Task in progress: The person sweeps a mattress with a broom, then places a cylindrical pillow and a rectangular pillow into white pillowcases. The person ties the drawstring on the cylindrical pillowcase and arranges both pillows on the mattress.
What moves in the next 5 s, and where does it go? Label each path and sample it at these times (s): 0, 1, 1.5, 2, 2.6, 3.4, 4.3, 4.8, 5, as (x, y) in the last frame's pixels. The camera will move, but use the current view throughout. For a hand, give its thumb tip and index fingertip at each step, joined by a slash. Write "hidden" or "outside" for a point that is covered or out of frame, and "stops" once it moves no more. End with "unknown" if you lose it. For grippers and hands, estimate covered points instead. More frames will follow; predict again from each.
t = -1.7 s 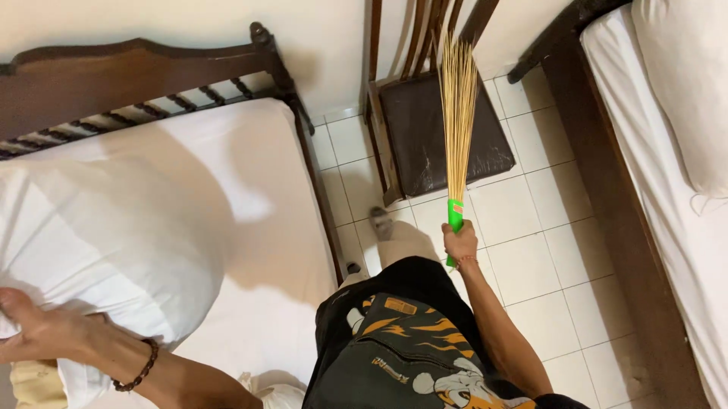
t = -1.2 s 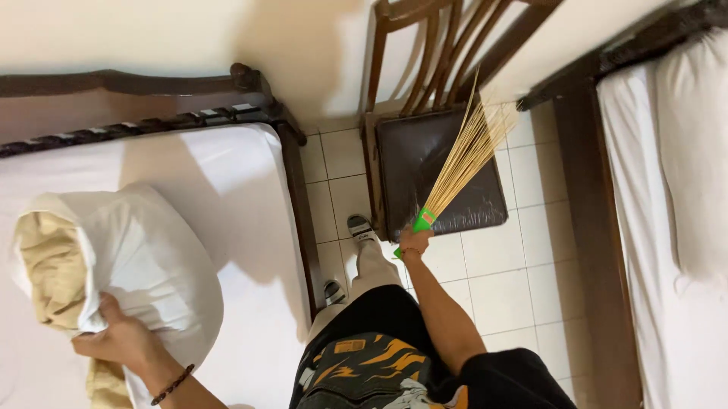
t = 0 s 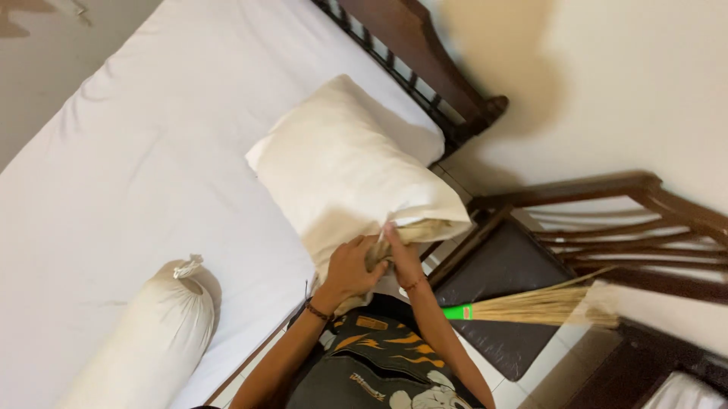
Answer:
white rectangular pillow: (347, 182) (267, 193) (235, 116) (240, 91) (208, 102) stops
white cylindrical bolster pillow: (142, 352) (142, 352) (142, 352) (142, 352) (142, 352) (142, 352) (142, 352) outside outside
left hand: (384, 265)/(380, 237) (246, 234)/(248, 229) (259, 180)/(234, 169) (290, 183)/(265, 174) (295, 252)/(296, 247) (254, 310)/(254, 302) (232, 393)/(233, 387) outside outside
right hand: (389, 228)/(386, 227) (349, 223)/(357, 206) (323, 167)/(335, 155) (315, 161)/(325, 146) (312, 205)/(309, 206) (263, 284)/(264, 284) (222, 336)/(227, 333) (162, 342)/(183, 323) (144, 364)/(174, 327)

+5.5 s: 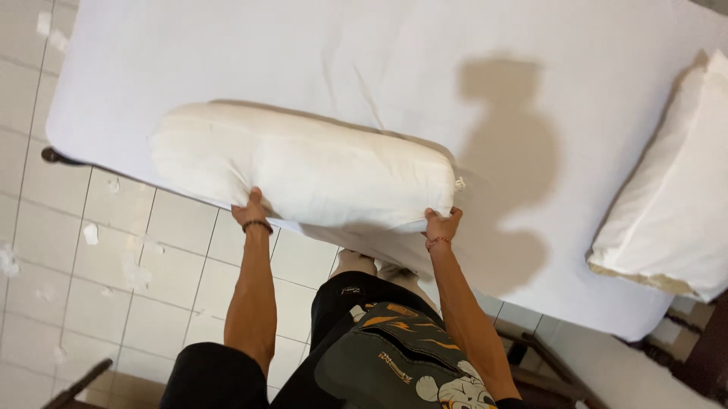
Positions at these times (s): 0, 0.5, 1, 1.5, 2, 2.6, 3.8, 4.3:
white cylindrical bolster pillow: (305, 166) (405, 194) (447, 209) (601, 247) (682, 243) (702, 250) outside outside
left hand: (257, 189)/(246, 189) (385, 195)/(369, 181) (438, 181)/(427, 177) (564, 217)/(556, 213) (645, 217)/(656, 211) (629, 227)/(628, 189) (571, 174)/(582, 142) (544, 206)/(537, 188)
right hand: (428, 210)/(447, 208) (454, 250)/(475, 244) (418, 240)/(415, 244) (519, 267)/(507, 264) (606, 257)/(585, 262) (639, 264)/(620, 283) (599, 237)/(591, 235) (607, 242)/(604, 237)

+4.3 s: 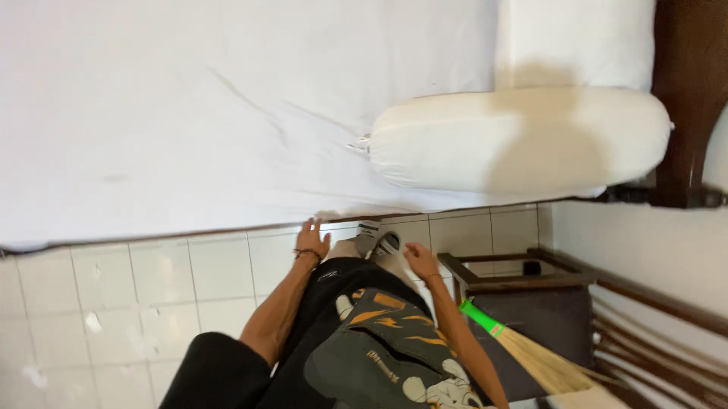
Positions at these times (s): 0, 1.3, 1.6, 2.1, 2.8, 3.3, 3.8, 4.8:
left hand: (329, 234)/(319, 217) (320, 236)/(322, 219) (324, 241)/(321, 221) (306, 234)/(302, 228) (301, 233)/(305, 237) (254, 246)/(277, 226) (273, 223)/(295, 209) (449, 285)/(443, 288)
right hand: (405, 251)/(407, 245) (376, 236)/(384, 207) (374, 239)/(379, 216) (398, 233)/(395, 230) (404, 230)/(403, 230) (432, 235)/(413, 229) (440, 220)/(418, 213) (485, 330)/(481, 328)

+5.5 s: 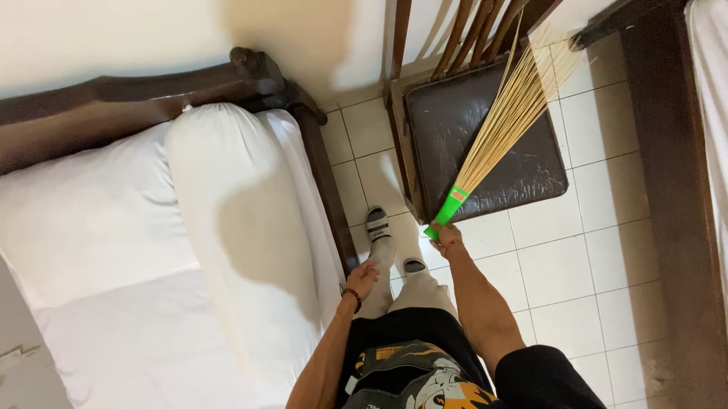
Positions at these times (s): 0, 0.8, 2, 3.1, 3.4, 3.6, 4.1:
stick broom with green handle: (489, 148) (382, 145) outside outside outside outside outside
left hand: (375, 268)/(377, 262) (331, 232)/(334, 224) outside outside outside outside outside
right hand: (434, 221)/(441, 218) (333, 240)/(327, 225) outside outside outside outside outside

